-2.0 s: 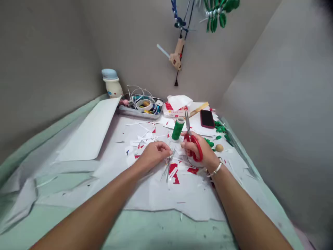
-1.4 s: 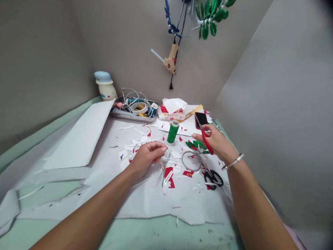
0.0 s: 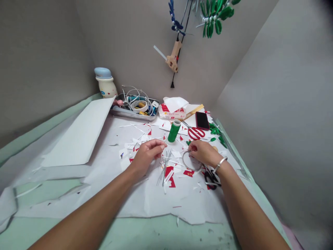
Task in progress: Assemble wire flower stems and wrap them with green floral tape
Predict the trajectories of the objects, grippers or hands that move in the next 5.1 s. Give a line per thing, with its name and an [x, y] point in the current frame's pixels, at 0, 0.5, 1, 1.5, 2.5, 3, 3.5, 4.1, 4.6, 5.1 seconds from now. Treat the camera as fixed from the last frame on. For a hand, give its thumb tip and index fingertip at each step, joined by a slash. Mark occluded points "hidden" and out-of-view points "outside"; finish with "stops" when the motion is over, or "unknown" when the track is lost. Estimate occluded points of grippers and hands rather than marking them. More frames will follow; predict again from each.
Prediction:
thin white tape roll: [191, 160] [193, 155] [187, 157] [179, 161] [176, 152] [171, 151] [172, 149] [169, 150] [172, 147] [172, 147]
left hand: [165, 147]/[166, 148] [164, 146]/[165, 147] [164, 146]/[164, 147] [172, 155]/[172, 157] [167, 152]/[166, 148] [169, 151]/[168, 145] [167, 149]/[166, 144] [168, 149]/[167, 142] [168, 148]/[167, 143] [171, 150]/[169, 146]
right hand: [194, 153]/[191, 152] [194, 146]/[192, 145] [187, 148]/[187, 145] [177, 151]/[176, 148] [190, 139]/[191, 134] [192, 144]/[186, 137] [180, 148]/[178, 152] [175, 153]/[174, 150] [173, 153]/[174, 150] [172, 154]/[172, 150]

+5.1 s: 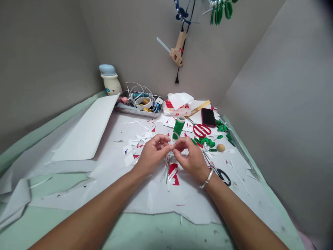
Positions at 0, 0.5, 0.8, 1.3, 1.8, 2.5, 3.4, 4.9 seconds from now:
thin white tape roll: [175, 143] [176, 143] [177, 143] [175, 146] [178, 150] [180, 152] [179, 152] [178, 154]
left hand: [175, 147]/[172, 143] [174, 147]/[172, 144] [174, 147]/[172, 145] [174, 147]/[172, 149] [164, 139]/[176, 147] [175, 146]/[173, 148] [175, 147]/[175, 149] [176, 150]/[177, 150]
right hand: [176, 151]/[176, 147] [176, 151]/[175, 148] [176, 151]/[175, 148] [178, 150]/[175, 147] [185, 141]/[184, 142] [183, 144]/[182, 146] [181, 146]/[179, 148] [181, 147]/[179, 147]

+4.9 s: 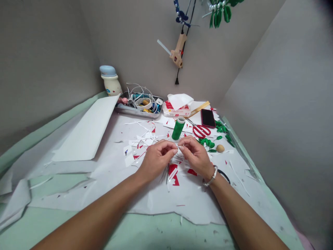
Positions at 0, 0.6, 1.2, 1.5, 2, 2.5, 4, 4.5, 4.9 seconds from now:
thin white tape roll: [178, 155] [179, 155] [179, 155] [178, 155] [180, 154] [183, 151] [180, 150] [178, 150] [175, 142]
thin wire stem: [177, 145] [178, 145] [178, 145] [178, 145] [180, 143] [185, 139] [183, 142] [182, 140] [180, 132]
left hand: [176, 151]/[177, 151] [176, 150]/[178, 152] [176, 148]/[178, 151] [175, 148]/[178, 152] [178, 147]/[179, 146] [184, 143]/[185, 139] [178, 147]/[184, 142] [179, 144]/[181, 141] [176, 135]/[175, 133]
right hand: [181, 147]/[179, 148] [181, 148]/[179, 149] [181, 148]/[179, 148] [181, 148]/[179, 148] [183, 147]/[180, 146] [186, 145]/[188, 134] [186, 145]/[184, 147] [186, 146]/[185, 149] [187, 149]/[186, 152]

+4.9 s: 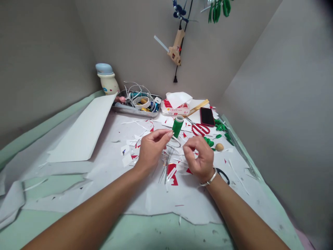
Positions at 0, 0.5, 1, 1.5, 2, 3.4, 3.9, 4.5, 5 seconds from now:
thin white tape roll: [173, 142] [170, 144] [170, 144] [169, 144] [158, 141] [181, 172] [181, 173] [181, 169] [180, 169]
thin wire stem: [177, 131] [177, 131] [177, 131] [177, 129] [165, 125] hidden hidden [184, 150] [185, 152]
left hand: [174, 135]/[173, 132] [172, 134]/[172, 132] [171, 134]/[171, 131] [169, 132]/[171, 129] [156, 123]/[160, 126] [189, 164]/[187, 165] [188, 160]/[185, 161] [184, 152]/[181, 156] [183, 151]/[180, 155]
right hand: [184, 149]/[184, 152] [160, 169]/[156, 171] [165, 170]/[160, 170] [193, 136]/[191, 133] [183, 138]/[182, 133] [178, 129]/[178, 124] [182, 144]/[174, 147] [190, 138]/[185, 145] [192, 138]/[192, 142]

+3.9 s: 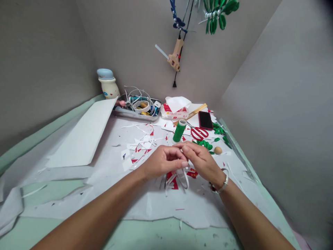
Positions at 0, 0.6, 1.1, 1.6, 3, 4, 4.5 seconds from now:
left hand: [189, 165]/[186, 166] [185, 156]/[182, 160] [185, 155]/[181, 159] [186, 158]/[182, 161] [186, 162]/[185, 150] [185, 158]/[184, 155] [185, 158]/[184, 156]
right hand: [184, 149]/[175, 151] [190, 142]/[185, 149] [193, 142]/[193, 147] [195, 145]/[188, 133] [196, 155]/[194, 159] [195, 157]/[192, 161] [195, 157]/[192, 160]

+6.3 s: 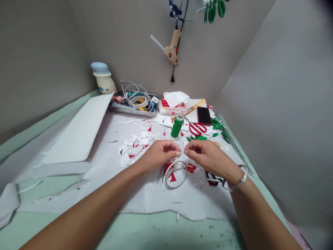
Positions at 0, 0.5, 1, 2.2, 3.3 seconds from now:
left hand: [181, 154]/[180, 154] [179, 151]/[177, 152] [176, 149]/[175, 150] [175, 147]/[173, 154] [178, 147]/[176, 153]
right hand: [190, 153]/[187, 158] [192, 147]/[187, 140] [172, 158]/[178, 156] [173, 154]/[173, 156] [174, 156]/[174, 158]

